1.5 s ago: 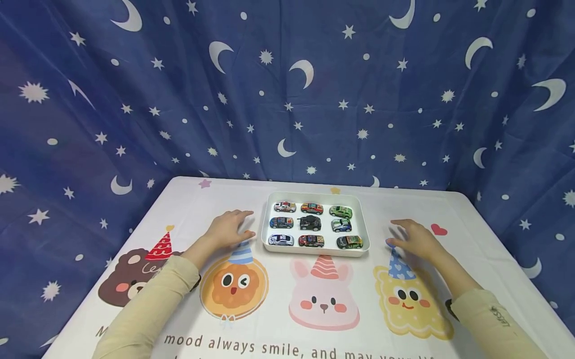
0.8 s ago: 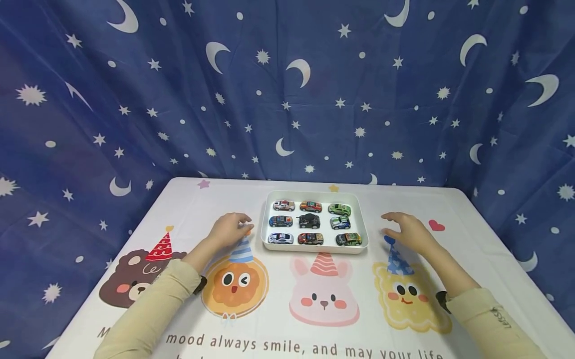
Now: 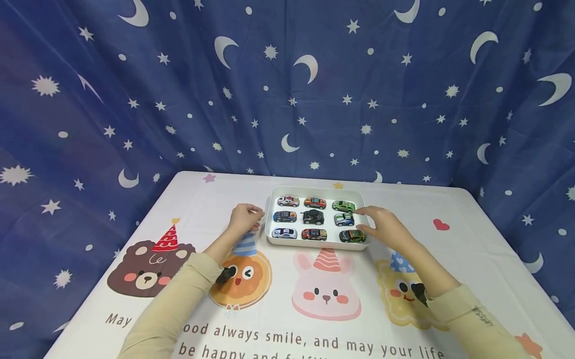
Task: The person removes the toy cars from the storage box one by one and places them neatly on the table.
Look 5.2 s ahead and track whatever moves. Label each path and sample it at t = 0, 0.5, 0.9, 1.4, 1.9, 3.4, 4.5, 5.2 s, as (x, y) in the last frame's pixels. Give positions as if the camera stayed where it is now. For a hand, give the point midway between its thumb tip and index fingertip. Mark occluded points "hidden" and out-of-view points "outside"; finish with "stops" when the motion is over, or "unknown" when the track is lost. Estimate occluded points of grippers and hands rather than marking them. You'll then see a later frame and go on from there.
white and red toy car: (288, 201) (288, 201) (288, 201) (288, 201) (288, 201) (288, 202) (298, 196) (319, 200)
right hand: (355, 220) (334, 215) (321, 210) (306, 201) (297, 195) (288, 203) (300, 199) (321, 202)

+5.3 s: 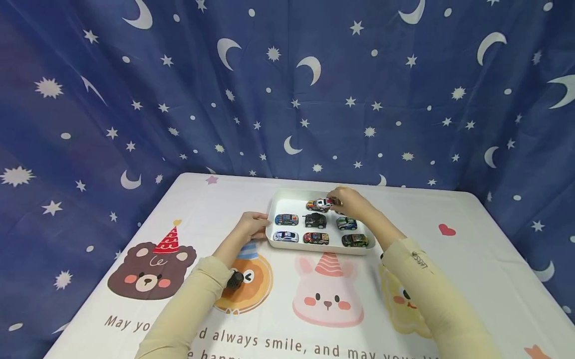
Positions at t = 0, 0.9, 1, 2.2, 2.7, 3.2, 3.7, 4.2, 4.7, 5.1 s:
white and red toy car: (328, 202) (378, 206) (383, 209) (381, 215) stops
right hand: (327, 205) (378, 208) (383, 210) (381, 216) (384, 213) (372, 204) (352, 204) (326, 204) (303, 206) (291, 211)

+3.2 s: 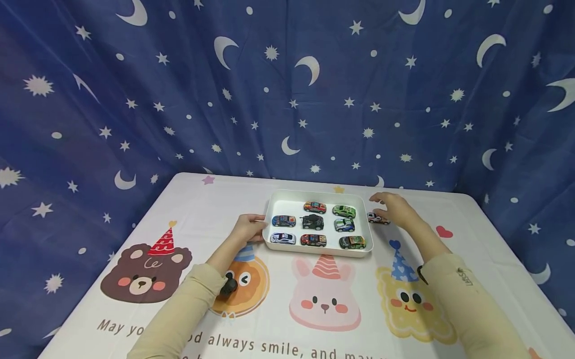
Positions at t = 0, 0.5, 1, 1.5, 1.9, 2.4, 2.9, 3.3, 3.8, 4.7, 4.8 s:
right hand: (370, 206) (350, 205) (323, 206) (301, 208) (288, 213) (282, 215) (284, 220) (280, 223) (283, 221) stops

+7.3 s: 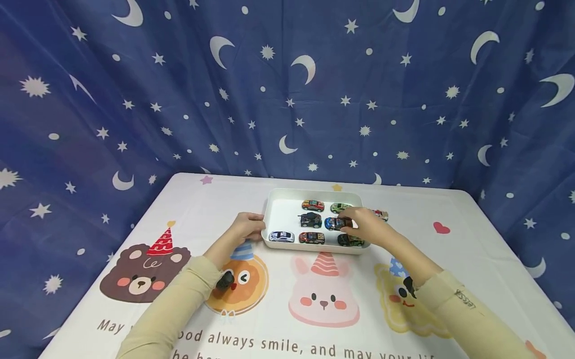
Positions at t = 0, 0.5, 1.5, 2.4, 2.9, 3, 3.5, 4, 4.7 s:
blue and orange toy car: (338, 223) (363, 223) (382, 227) stops
right hand: (338, 224) (365, 224) (383, 228) (379, 230) (379, 225) (378, 224) (361, 220) (330, 223) (298, 224)

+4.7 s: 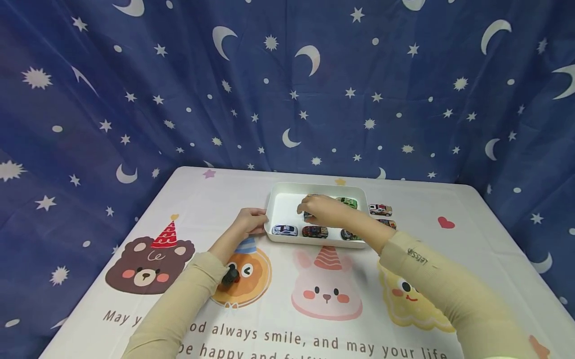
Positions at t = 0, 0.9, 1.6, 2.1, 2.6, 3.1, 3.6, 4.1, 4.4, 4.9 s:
white and blue toy car: (285, 230) (285, 230) (285, 230) (286, 227) (290, 223) (303, 224) (324, 231) (348, 235) (363, 238) (384, 237)
right hand: (302, 219) (281, 224) (283, 231) (284, 228) (289, 224) (302, 225) (322, 232) (347, 236) (360, 239) (381, 239)

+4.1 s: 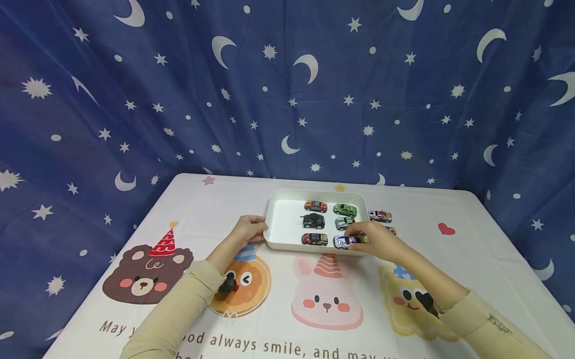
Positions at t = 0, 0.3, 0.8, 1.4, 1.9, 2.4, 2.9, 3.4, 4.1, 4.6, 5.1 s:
white and blue toy car: (348, 241) (363, 244) (385, 243) (395, 274) (400, 287) (393, 260) (386, 249) (387, 249) (386, 250) (386, 250) hidden
right hand: (347, 243) (360, 246) (381, 245) (386, 256) (393, 288) (389, 260) (383, 248) (386, 245) (356, 220) (336, 208) (323, 203)

